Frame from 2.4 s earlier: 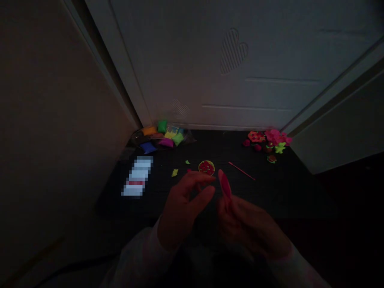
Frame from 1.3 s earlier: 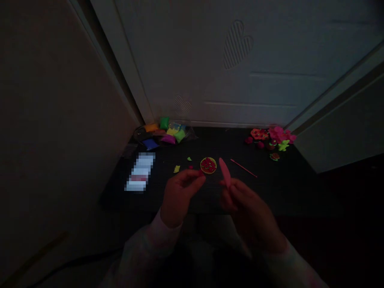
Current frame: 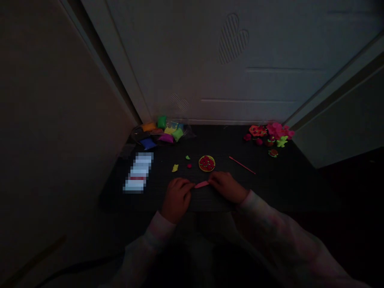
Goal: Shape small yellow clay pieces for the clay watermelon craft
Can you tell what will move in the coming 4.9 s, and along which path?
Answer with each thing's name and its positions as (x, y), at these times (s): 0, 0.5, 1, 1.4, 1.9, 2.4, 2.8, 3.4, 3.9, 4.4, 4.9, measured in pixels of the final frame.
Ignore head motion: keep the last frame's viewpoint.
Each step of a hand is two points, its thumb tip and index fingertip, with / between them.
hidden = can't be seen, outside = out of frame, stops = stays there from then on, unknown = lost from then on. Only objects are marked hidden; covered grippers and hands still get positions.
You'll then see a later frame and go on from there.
pink plastic clay knife: (208, 182) (207, 183) (207, 184) (213, 181) (221, 189) (233, 220) (214, 196) (209, 181) stops
left hand: (188, 190)/(197, 185) (194, 193)/(204, 184) (192, 193)/(202, 185) (184, 181)/(188, 173) (198, 186)/(205, 185) (198, 217)/(197, 202) (194, 197)/(201, 194) (187, 191)/(191, 189) (189, 192)/(193, 188) (190, 193)/(196, 188) (199, 193)/(205, 184)
right hand: (209, 180)/(208, 184) (209, 181)/(209, 183) (209, 182)/(209, 183) (214, 179)/(214, 183) (227, 194)/(222, 192) (248, 224)/(240, 222) (216, 187)/(221, 208) (209, 179)/(214, 185) (209, 179)/(214, 186) stops

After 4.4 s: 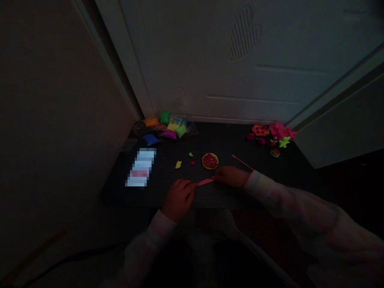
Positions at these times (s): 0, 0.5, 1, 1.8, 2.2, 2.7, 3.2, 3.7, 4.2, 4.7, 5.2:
pink plastic clay knife: (211, 180) (211, 181) (210, 181) (213, 175) (223, 166) (230, 166) (223, 174) (217, 177) stops
left hand: (193, 190)/(199, 185) (202, 190)/(209, 182) (206, 193)/(208, 185) (195, 181)/(196, 173) (194, 180)/(196, 176) (210, 182)/(210, 179) (201, 178)/(204, 176) (196, 182)/(204, 178) (199, 185)/(209, 179) (205, 186)/(209, 181) (200, 179)/(205, 175)
right hand: (211, 178)/(216, 185) (211, 179)/(217, 182) (211, 179)/(217, 182) (216, 174)/(218, 181) (229, 168)/(225, 171) (235, 166)/(235, 174) (227, 173)/(228, 180) (221, 176)/(221, 180) (220, 176)/(221, 180) (217, 180)/(222, 179) (220, 177)/(223, 180)

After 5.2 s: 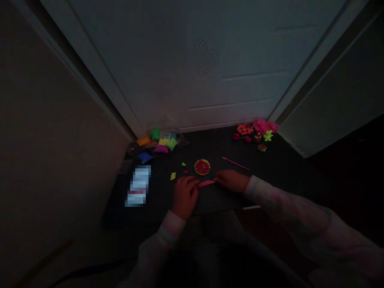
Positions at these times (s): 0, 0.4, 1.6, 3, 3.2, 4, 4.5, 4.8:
pink plastic clay knife: (212, 182) (221, 171) (233, 177) stops
left hand: (194, 185)/(199, 180) (192, 185)/(194, 182) (201, 187)/(204, 182) (204, 192)/(207, 184) (205, 192)/(207, 184) (205, 193)/(206, 185) stops
right hand: (214, 179)/(217, 182) (225, 173)/(225, 178) (217, 184)/(212, 179) (214, 189)/(209, 181) (213, 189)/(209, 181) (212, 191)/(208, 183) stops

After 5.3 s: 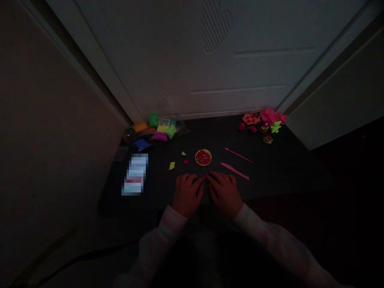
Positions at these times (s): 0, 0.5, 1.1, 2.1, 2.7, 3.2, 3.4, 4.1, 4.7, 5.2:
flattened red clay piece: (206, 176) (205, 176) (205, 178) (203, 178) (201, 179) (201, 179) (202, 179) (199, 181) (199, 183) (204, 186)
left hand: (202, 186)/(205, 179) (202, 187)/(204, 180) (202, 187)/(204, 180) (200, 188)/(203, 182) (189, 183)/(192, 179) (189, 184)/(191, 180) (189, 184)/(191, 180) (190, 184)/(192, 180) (188, 185)/(191, 181) (200, 185)/(206, 186)
right hand: (210, 185)/(205, 177) (210, 185)/(205, 175) (210, 186)/(204, 177) (209, 186)/(203, 178) (207, 190)/(200, 181) (208, 186)/(203, 177) (207, 188)/(201, 179) (204, 194)/(196, 185) (200, 187)/(197, 183) (206, 188)/(202, 187)

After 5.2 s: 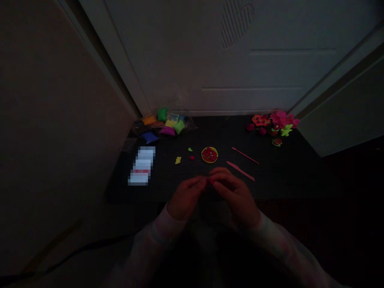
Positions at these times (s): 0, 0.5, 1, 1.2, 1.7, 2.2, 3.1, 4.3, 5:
flattened red clay piece: (211, 181) (213, 183) (209, 173) (204, 172) (207, 172) stops
small green clay piece: (190, 150) (190, 150) (190, 150) (190, 150) (190, 150) (190, 150) (190, 149) (201, 180) (191, 167)
left hand: (206, 180)/(212, 182) (212, 183)/(213, 183) (196, 172)/(200, 172) (184, 163)/(187, 163) (183, 153)/(185, 153) (185, 150)/(187, 146) (189, 151)/(192, 149) (201, 179)/(202, 182) (193, 168)/(193, 165)
right hand: (213, 183)/(208, 182) (215, 187)/(210, 181) (209, 174)/(207, 173) (205, 173)/(203, 172) (208, 174)/(206, 173) (209, 175)/(206, 172) (209, 175)/(207, 171) (219, 184)/(218, 189) (223, 175)/(224, 176)

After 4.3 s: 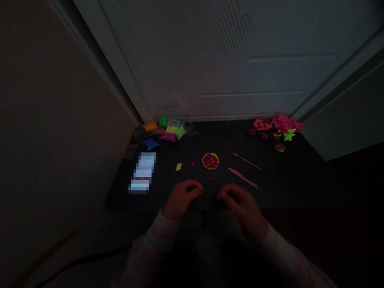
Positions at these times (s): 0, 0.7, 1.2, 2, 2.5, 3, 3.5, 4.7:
small green clay piece: (202, 189) (192, 174) (192, 173) (192, 173) (192, 173) hidden hidden hidden
left hand: (202, 188)/(203, 191) (194, 175)/(194, 172) (179, 172)/(179, 168) (183, 166)/(183, 159) (193, 163)/(194, 163) (199, 169)/(200, 164) (207, 180)/(208, 177) (194, 176)/(197, 173)
right hand: (220, 194)/(220, 198) (225, 183)/(226, 184) (227, 182)/(223, 181) (225, 184)/(226, 186) (226, 181)/(225, 182) (220, 184)/(221, 186) (222, 194)/(218, 184) (223, 200)/(219, 187)

